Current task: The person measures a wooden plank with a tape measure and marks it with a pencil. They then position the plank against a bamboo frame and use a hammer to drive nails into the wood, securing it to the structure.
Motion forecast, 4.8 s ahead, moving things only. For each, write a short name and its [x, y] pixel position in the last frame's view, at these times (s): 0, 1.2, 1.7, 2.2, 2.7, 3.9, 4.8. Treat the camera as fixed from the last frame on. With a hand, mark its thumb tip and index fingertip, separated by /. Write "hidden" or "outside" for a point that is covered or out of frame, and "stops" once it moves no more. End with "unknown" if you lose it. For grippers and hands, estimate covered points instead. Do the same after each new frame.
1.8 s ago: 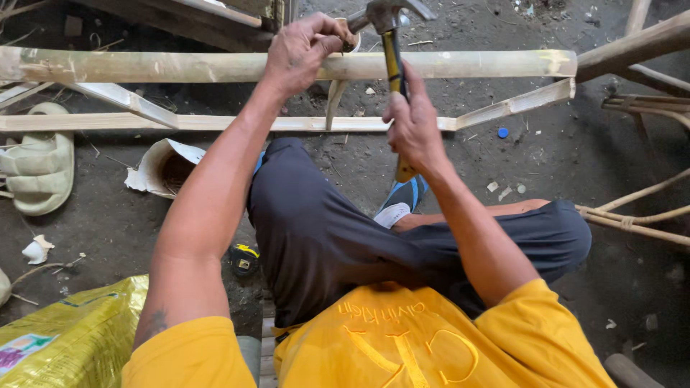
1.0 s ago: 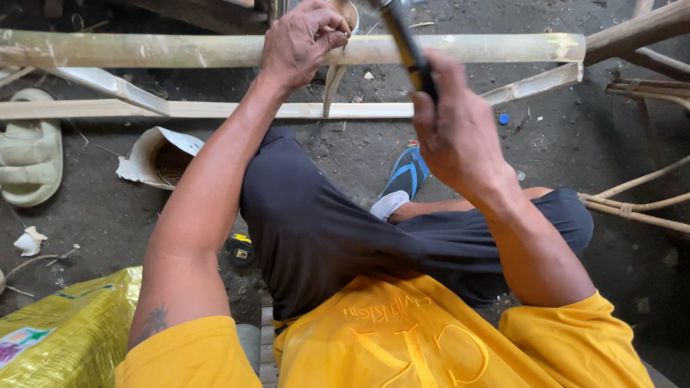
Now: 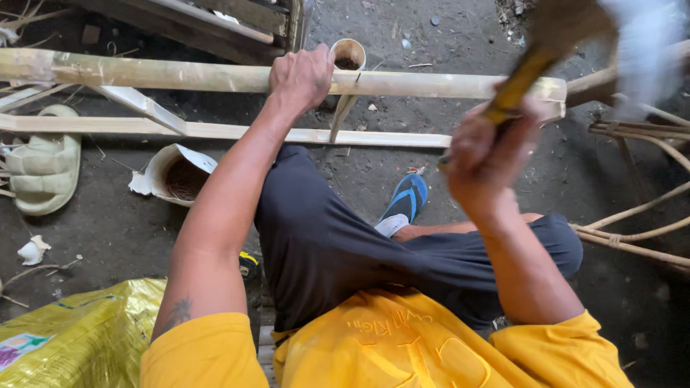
claw hammer with yellow and black handle: [523, 78] [379, 73] [359, 67] [356, 64] [356, 71] [549, 138] [507, 143]
bamboo pole frame with slats: [291, 80] [279, 82] [290, 87] [295, 85] [281, 90] [338, 62] [292, 74]
left hand: [332, 50]/[321, 59] [314, 46]/[309, 46] [166, 188]/[168, 185] [190, 193]/[192, 192] [191, 185]/[189, 185] [512, 88]/[511, 80] [505, 114]/[507, 107]
right hand: [471, 119]/[481, 95] [380, 101]/[391, 80] [364, 95]/[372, 91] [357, 94]/[364, 88] [361, 97]/[366, 74] [535, 128]/[529, 126] [493, 134]/[487, 132]

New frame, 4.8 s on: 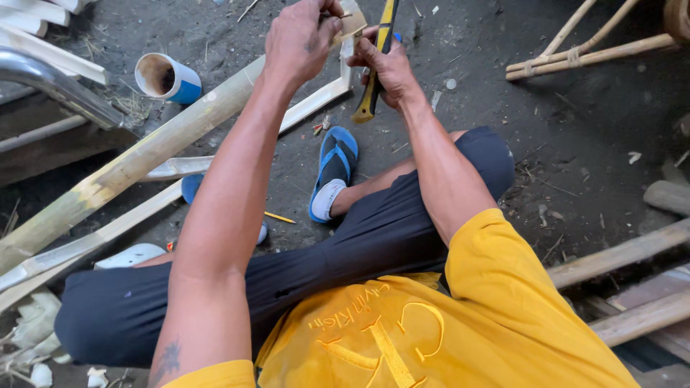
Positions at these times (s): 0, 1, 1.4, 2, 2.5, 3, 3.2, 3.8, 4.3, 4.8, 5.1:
claw hammer with yellow and black handle: [384, 34] [378, 47] [377, 50] [378, 54] [400, 63] [376, 67] [385, 55] [380, 58] [447, 76] [446, 75] [381, 48]
bamboo pole frame with slats: [119, 175] [121, 187] [120, 185] [109, 185] [112, 187] [119, 186] [116, 185] [111, 188] [113, 188] stops
small nail: [345, 15] [342, 44] [345, 46] hidden hidden hidden hidden hidden hidden hidden hidden
left hand: [339, 23]/[335, 12] [330, 48]/[328, 34] [332, 49]/[331, 39] [338, 34]/[334, 26] [339, 39]/[339, 31] [343, 38]/[339, 27] [341, 40]/[341, 32] [352, 56]/[340, 35] [359, 68]/[335, 35] [354, 68]/[336, 36] [352, 67]/[333, 34]
right hand: [358, 42]/[360, 38] [358, 59]/[359, 50] [358, 64]/[358, 56] [355, 63]/[362, 62] [402, 78]/[408, 33] [386, 98]/[386, 43] [390, 99]/[392, 51] [391, 94]/[396, 39] [422, 110]/[459, 59] [418, 110]/[443, 61] [360, 55]/[358, 38]

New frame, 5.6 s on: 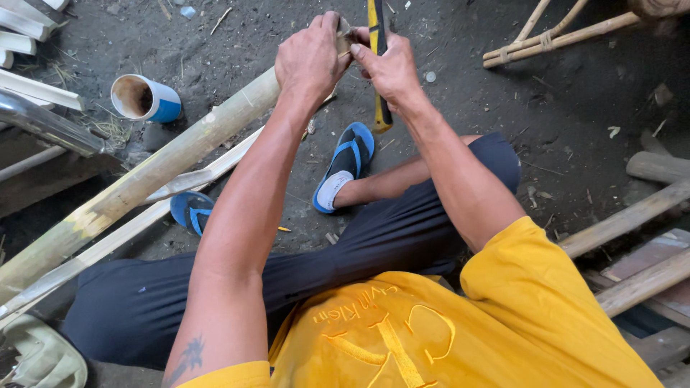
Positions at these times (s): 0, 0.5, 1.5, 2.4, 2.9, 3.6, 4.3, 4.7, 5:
claw hammer with yellow and black handle: [377, 38] [520, 68] [398, 55] [417, 47] outside [424, 54] outside [387, 23] [412, 22]
bamboo pole frame with slats: [108, 207] [115, 202] [119, 198] [121, 202] [104, 216] [166, 180] [105, 197] [103, 230] [110, 218]
small nail: hidden hidden hidden hidden hidden hidden hidden outside [354, 1]
left hand: [351, 57]/[330, 28] [354, 58]/[333, 26] [350, 49]/[335, 24] [359, 46]/[339, 10] [169, 132]/[171, 119] [172, 286]/[175, 285] [33, 276]/[28, 259] [328, 7]/outside [353, 7]/outside
right hand: [352, 47]/[353, 33] [498, 103]/[507, 56] [414, 58]/[419, 61] [413, 41]/[424, 51] outside/[398, 10] outside/[432, 14] outside [364, 18]/[370, 30] [404, 31]/[411, 7]

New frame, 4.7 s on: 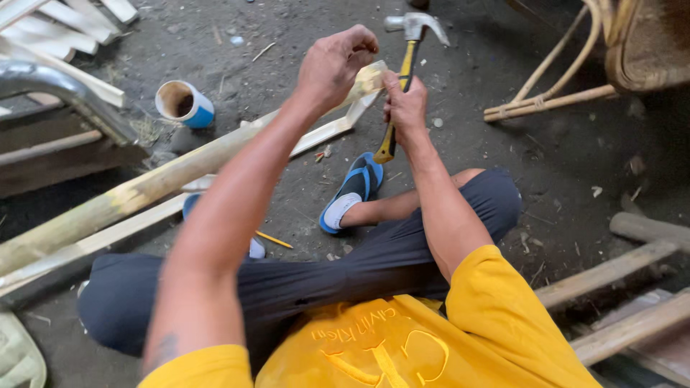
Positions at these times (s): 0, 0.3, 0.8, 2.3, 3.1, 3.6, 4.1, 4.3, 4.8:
claw hammer with yellow and black handle: [404, 81] [428, 83] [466, 84] [530, 84] [435, 80] [332, 59] stops
bamboo pole frame with slats: [113, 205] [126, 193] [141, 185] [130, 186] [120, 198] [138, 161] [142, 149] [131, 153] [151, 141]
small nail: [373, 50] [384, 57] [387, 74] hidden hidden hidden hidden hidden hidden
left hand: [368, 56]/[369, 47] [382, 62]/[384, 55] [387, 68]/[389, 62] [365, 60]/[381, 46] [363, 52]/[370, 15] [322, 118]/[321, 62] [135, 191]/[95, 152] [69, 224]/[25, 212] [62, 261]/[36, 261]
right hand: [388, 73]/[390, 83] [421, 88]/[429, 71] [458, 102]/[486, 61] [472, 102]/[498, 58] [424, 85]/[439, 64] [413, 47]/[414, 44] [318, 140]/[317, 135] [267, 173]/[260, 147] [233, 171]/[236, 156]

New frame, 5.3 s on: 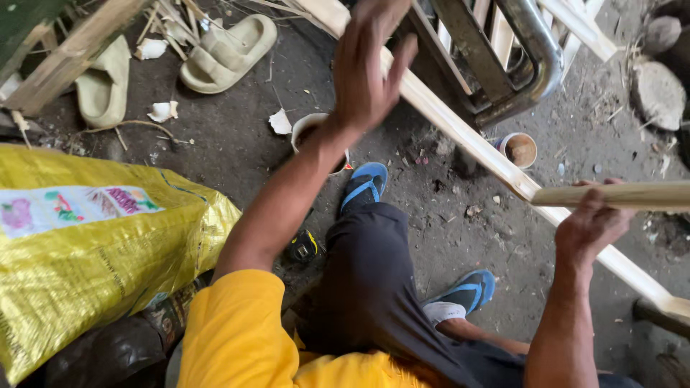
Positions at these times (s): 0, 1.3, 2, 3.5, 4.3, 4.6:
bunch of short bamboo slats: hidden hidden hidden hidden [583, 102] [569, 105]
right hand: [600, 195]/[605, 189] [414, 164]/[413, 159] [563, 223]/[548, 222] unknown

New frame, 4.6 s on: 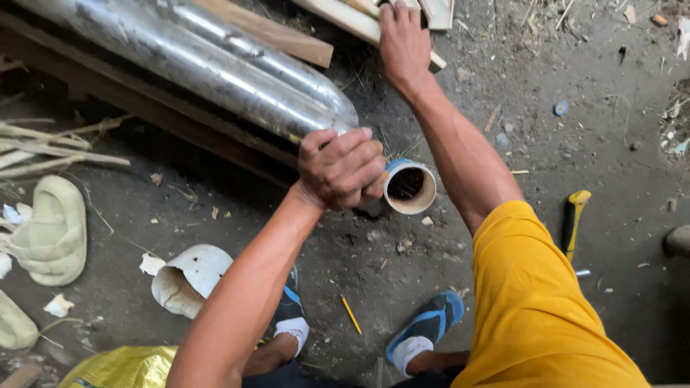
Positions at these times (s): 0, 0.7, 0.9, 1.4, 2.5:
bunch of short bamboo slats: [367, 24] [162, 256] [89, 312] [138, 308] [150, 307]
left hand: [384, 170]/[380, 160] [249, 265]/[199, 189] [193, 270]/[159, 234] [190, 326]/[153, 309] [349, 174]/[349, 152]
right hand: [388, 39]/[392, 5] [270, 253]/[250, 217] [194, 324]/[171, 286] [273, 259]/[272, 238] [290, 70]/[292, 48]

